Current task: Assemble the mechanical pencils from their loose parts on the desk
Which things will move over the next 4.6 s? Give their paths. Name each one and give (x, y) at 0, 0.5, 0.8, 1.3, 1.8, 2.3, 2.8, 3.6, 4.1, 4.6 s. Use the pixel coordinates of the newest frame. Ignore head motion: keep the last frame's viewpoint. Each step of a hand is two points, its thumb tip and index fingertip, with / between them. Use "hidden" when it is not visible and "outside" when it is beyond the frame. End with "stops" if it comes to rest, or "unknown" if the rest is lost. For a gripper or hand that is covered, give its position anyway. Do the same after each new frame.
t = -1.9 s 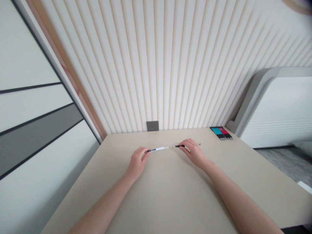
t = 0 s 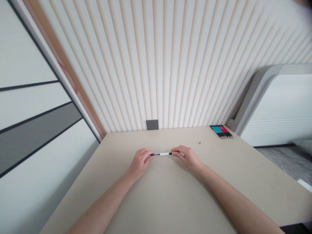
right hand: (174, 154)/(171, 154) (173, 153)/(171, 153) (174, 152)/(175, 161) (175, 152)/(174, 154) (174, 154)/(172, 151) (175, 151)/(175, 158) (174, 152)/(177, 162) (174, 153)/(174, 159) (174, 155)/(172, 155) (174, 154)/(172, 156)

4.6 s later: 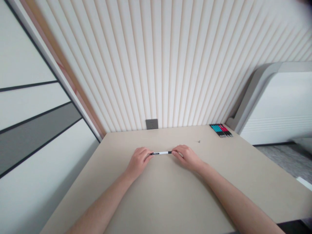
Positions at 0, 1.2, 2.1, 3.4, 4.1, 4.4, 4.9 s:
small metal pencil tip: (199, 142) (199, 141) (176, 144) hidden hidden hidden hidden
right hand: (173, 153)/(172, 155) (200, 142)/(201, 142) (178, 145)/(176, 144) (174, 149)/(174, 152) (174, 149)/(175, 155) (175, 148)/(173, 149) (175, 149)/(175, 154)

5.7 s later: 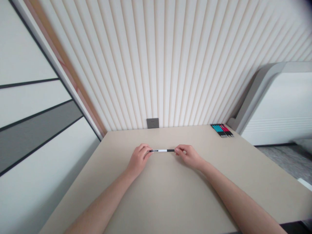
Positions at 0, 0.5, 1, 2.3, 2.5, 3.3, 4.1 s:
white mechanical pencil: (163, 151) (160, 151) (159, 152) (167, 159) (166, 158) (169, 155) (169, 156)
black pencil grip with inner tube: (171, 150) (168, 154) (162, 161) (166, 170) (166, 170) (168, 165) (168, 165)
left hand: (151, 152)/(153, 152) (151, 150)/(150, 146) (161, 154)/(161, 153) (169, 165)/(168, 162) (169, 165)/(168, 162) (170, 167)/(168, 165) (170, 167)/(167, 166)
right hand: (176, 150)/(177, 156) (171, 156)/(173, 162) (164, 166)/(167, 173) (167, 157)/(167, 143) (166, 159)/(166, 143) (169, 154)/(170, 139) (169, 155)/(169, 140)

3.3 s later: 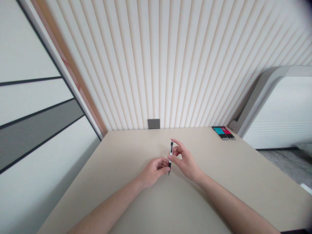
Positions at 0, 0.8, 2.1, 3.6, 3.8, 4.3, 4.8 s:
white mechanical pencil: (171, 157) (170, 157) (209, 133) (215, 130) stops
black pencil grip with inner tube: (170, 166) (169, 167) (211, 137) hidden hidden hidden hidden
left hand: (171, 169)/(169, 167) (171, 169)/(169, 168) (167, 166)/(169, 168) (167, 169)/(169, 170) (167, 169)/(169, 170) (164, 165)/(167, 166) (144, 152)/(146, 146)
right hand: (171, 156)/(171, 140) (170, 157)/(171, 141) (212, 139)/(211, 140) (221, 137)/(220, 138) (222, 137)/(220, 138) (215, 136)/(214, 133) (187, 144)/(184, 144)

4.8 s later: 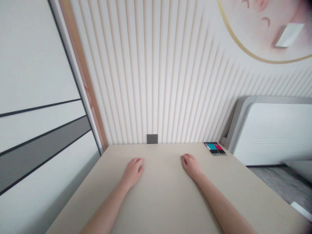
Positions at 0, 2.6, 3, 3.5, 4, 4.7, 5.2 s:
white mechanical pencil: (208, 148) hidden hidden (165, 164) (165, 160) (162, 160) (158, 159)
bunch of teal and pink mechanical pencils: (215, 149) (184, 152) (173, 170) (165, 163) (165, 159) (162, 159) (159, 160)
left hand: (143, 166)/(145, 161) (165, 166)/(172, 156) (164, 162)/(173, 159) (156, 164)/(161, 160) (162, 161)/(162, 158) (155, 160)/(158, 159) (158, 163)/(157, 159)
right hand: (183, 160)/(181, 159) (189, 158)/(183, 146) (173, 178)/(173, 172) (169, 168)/(170, 162) (169, 163)/(168, 155) (166, 162)/(165, 155) (163, 163)/(159, 156)

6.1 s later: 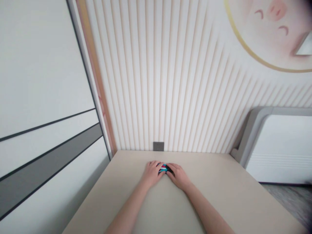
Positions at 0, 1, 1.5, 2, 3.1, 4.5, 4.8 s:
teal mechanical pencil: hidden (165, 176) (165, 180) (166, 183) (167, 178) stops
left hand: (165, 172)/(165, 164) (160, 183)/(164, 178) (159, 181)/(163, 179) (165, 187)/(166, 184) (159, 179)/(161, 175) (157, 178)/(158, 176) (157, 178)/(157, 176)
right hand: (169, 172)/(166, 165) (175, 181)/(171, 176) (173, 185)/(169, 176) (171, 185)/(169, 184) (177, 180)/(175, 182) (179, 179)/(177, 176) (179, 180)/(177, 179)

